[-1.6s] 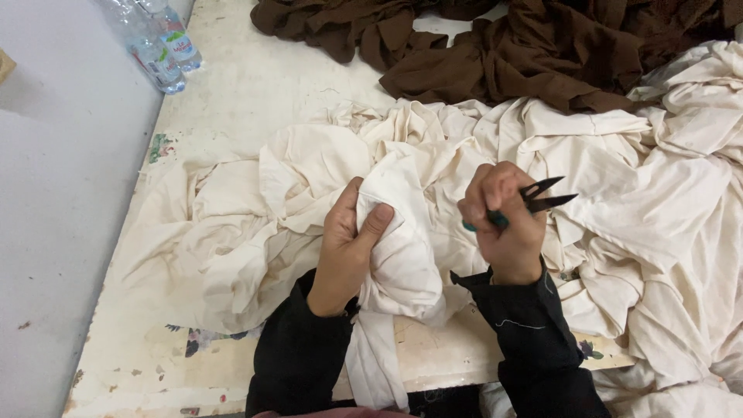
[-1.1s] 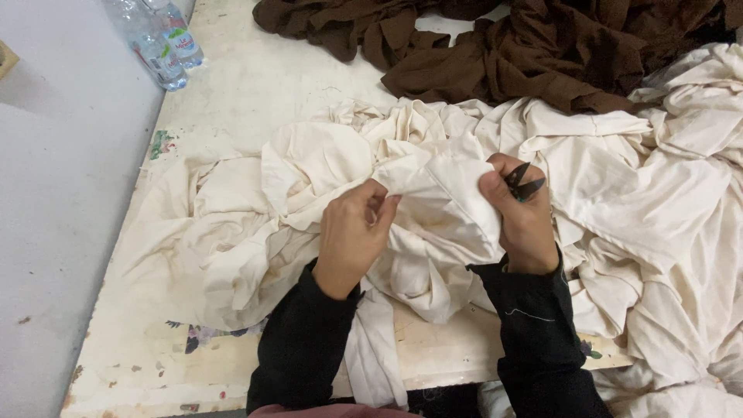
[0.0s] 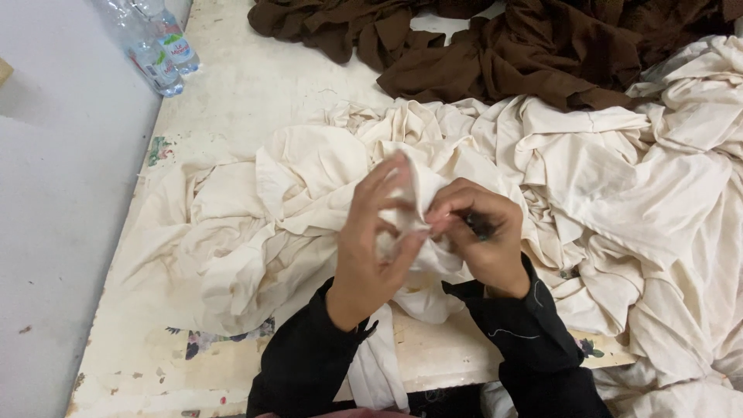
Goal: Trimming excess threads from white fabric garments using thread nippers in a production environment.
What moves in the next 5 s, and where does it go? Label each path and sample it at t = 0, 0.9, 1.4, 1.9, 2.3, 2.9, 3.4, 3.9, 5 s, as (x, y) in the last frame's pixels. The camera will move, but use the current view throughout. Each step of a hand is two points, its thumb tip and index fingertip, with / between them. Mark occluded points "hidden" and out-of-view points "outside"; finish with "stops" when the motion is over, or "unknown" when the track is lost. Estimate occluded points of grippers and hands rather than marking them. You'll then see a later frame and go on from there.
black thread nippers with teal handle: (478, 224) (447, 230) (425, 236) (478, 235) (471, 230) (461, 250) (537, 237) (429, 221) (488, 168)
cream-white long-sleeved shirt: (418, 209) (396, 217) (394, 218) (405, 225) (406, 227) (410, 238) (418, 238) (407, 238) (408, 217)
left hand: (419, 222)/(409, 182) (395, 246)/(401, 249) (399, 248)/(403, 253) (402, 238)/(398, 238) (422, 240)/(410, 247) (410, 242)/(406, 243) (424, 259)/(418, 263) (387, 224)/(386, 236) (373, 216)/(379, 213)
right hand: (429, 214)/(426, 220) (427, 236)/(434, 205) (420, 238)/(415, 217) (454, 238)/(460, 208) (432, 217)/(432, 209) (442, 262)/(440, 231) (511, 243)/(494, 259) (395, 218)/(384, 222) (451, 219)/(474, 165)

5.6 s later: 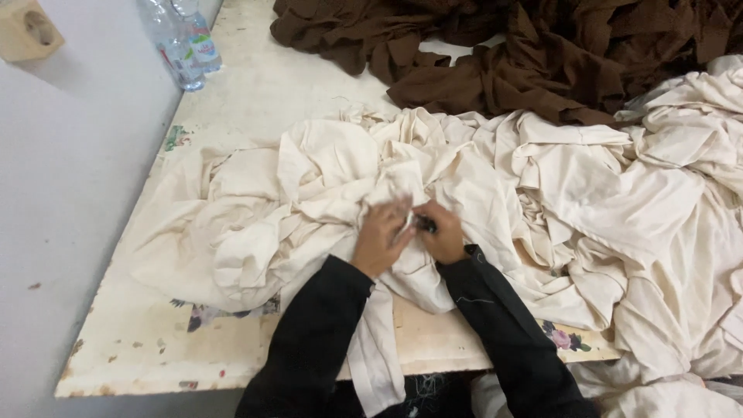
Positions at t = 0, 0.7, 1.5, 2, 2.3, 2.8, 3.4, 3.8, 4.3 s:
black thread nippers with teal handle: (424, 223) (429, 238) (436, 229) (446, 224) (422, 254) (428, 241) (437, 228) (431, 236) (434, 238)
cream-white long-sleeved shirt: (397, 197) (399, 219) (391, 222) (397, 221) (398, 222) stops
left hand: (417, 227)/(403, 229) (389, 218)/(388, 219) (362, 213)/(347, 189) (379, 218)/(376, 206) (393, 220)/(382, 220) (397, 222)/(385, 223) (404, 230)/(388, 227) (400, 232)/(378, 222) (402, 228)/(396, 206)
right hand: (409, 223)/(409, 213) (403, 232)/(404, 219) (408, 225)/(408, 226) (422, 215)/(423, 218) (396, 245)/(393, 242) (403, 225)/(404, 221) (407, 222)/(411, 225) (407, 231)/(413, 236) (407, 234)/(410, 227)

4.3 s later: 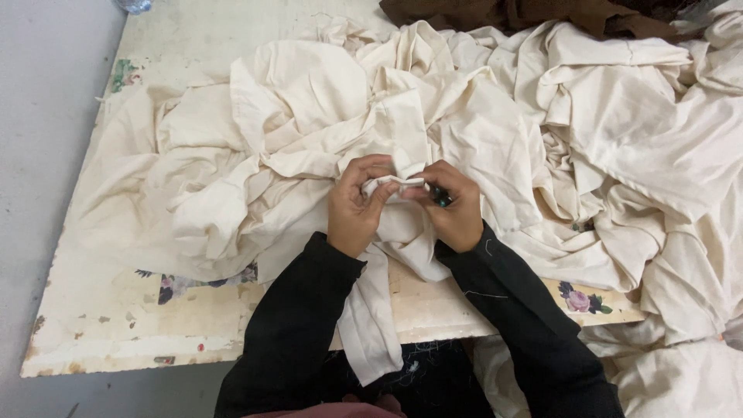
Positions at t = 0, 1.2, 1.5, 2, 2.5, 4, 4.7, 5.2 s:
black thread nippers with teal handle: (438, 194) (480, 177) (482, 179) (480, 177) (457, 186) (457, 245) outside (413, 381)
cream-white long-sleeved shirt: (397, 180) (424, 205) (428, 206) (378, 205) (391, 236) (358, 279) (352, 312) (337, 319)
left hand: (397, 183)/(388, 154) (414, 210)/(420, 211) (428, 224)/(420, 202) (120, 224)/(145, 159) (353, 318)/(409, 296) (297, 332)/(285, 317) (356, 404)/(355, 342) (362, 388)/(333, 358)
right hand: (404, 189)/(408, 180) (458, 171)/(454, 190) (460, 176)/(454, 193) (450, 164)/(443, 162) (436, 174)/(431, 162) (431, 233)/(415, 225) (392, 391)/(384, 373) (382, 394)/(380, 367)

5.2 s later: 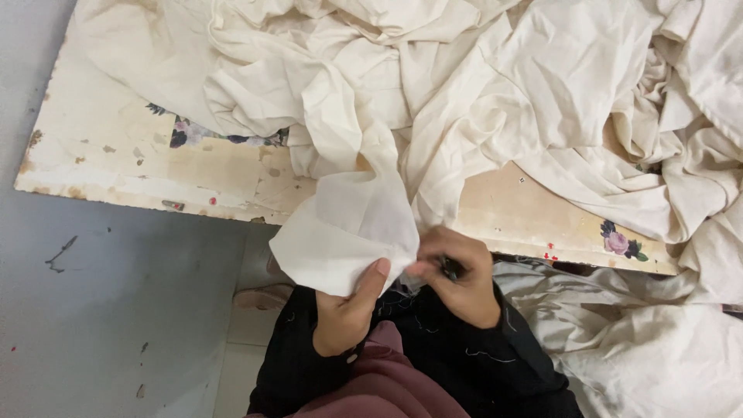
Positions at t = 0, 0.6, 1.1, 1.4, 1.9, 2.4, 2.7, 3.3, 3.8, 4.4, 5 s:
black thread nippers with teal handle: (449, 268) (433, 270) (427, 261) (456, 267) (471, 274) (465, 253) (456, 257) (441, 259) (437, 269) (518, 271) (507, 248)
left hand: (385, 271)/(360, 236) (387, 277)/(375, 258) (394, 278)/(388, 259) (394, 274)/(386, 260) (407, 273)/(404, 256) (407, 273)/(399, 253) (413, 272)/(402, 257) (393, 276)/(372, 237) (392, 275)/(373, 231) (394, 268)/(368, 216) (400, 256)/(369, 216)
right hand: (413, 275)/(415, 250) (418, 269)/(436, 249) (418, 264)/(430, 249) (434, 272)/(456, 251) (449, 252)/(441, 268) (443, 259)/(459, 235) (440, 262)/(449, 241) (427, 267)/(445, 249) (418, 272)/(426, 265) (447, 267)/(447, 253) (471, 228)/(482, 201)

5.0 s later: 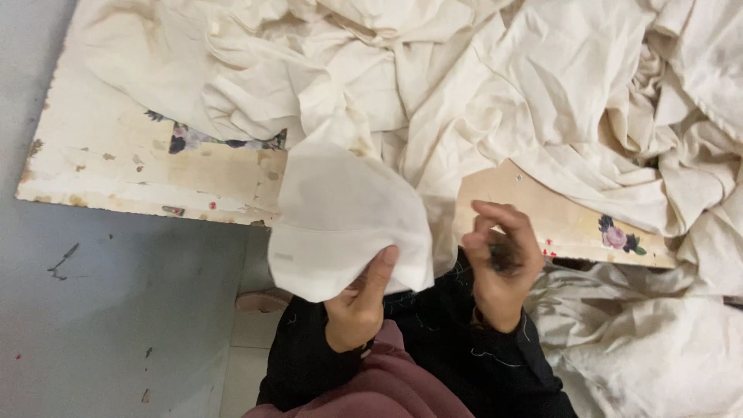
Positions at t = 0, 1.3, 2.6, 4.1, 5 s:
black thread nippers with teal handle: (502, 252) (459, 285) (453, 276) outside outside
cream-white long-sleeved shirt: (366, 192) (410, 171) (406, 173) (570, 55) outside
left hand: (396, 262)/(365, 223) (409, 270)/(432, 242) (410, 277)/(434, 245) outside/(593, 5) outside
right hand: (466, 233)/(476, 206) (441, 295)/(444, 263) (437, 291)/(446, 267) outside/(645, 7) outside

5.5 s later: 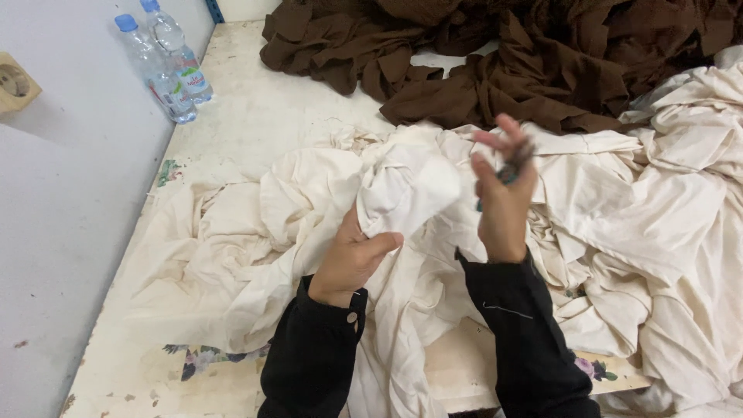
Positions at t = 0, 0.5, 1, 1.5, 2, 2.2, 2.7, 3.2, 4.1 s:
black thread nippers with teal handle: (509, 171) (519, 221) (557, 214) (541, 218) (570, 223) (582, 202) (492, 216) (484, 221) (453, 212)
cream-white long-sleeved shirt: (401, 215) (408, 224) (403, 223) (409, 218) (401, 208) (399, 220) (393, 202) (378, 205) (384, 205)
left hand: (401, 238)/(394, 187) (411, 246)/(407, 183) (404, 243)/(399, 190) (415, 230)/(407, 192) (369, 222)/(372, 184) (370, 219)/(373, 182) (437, 226)/(419, 180) (371, 197)/(331, 163) (383, 207)/(347, 169)
right hand: (468, 149)/(478, 140) (468, 214)/(465, 223) (546, 208)/(520, 207) (490, 204)/(484, 211) (541, 216)/(530, 230) (583, 189)/(585, 206) (465, 213)/(458, 227) (444, 239)/(447, 208) (430, 201)/(437, 187)

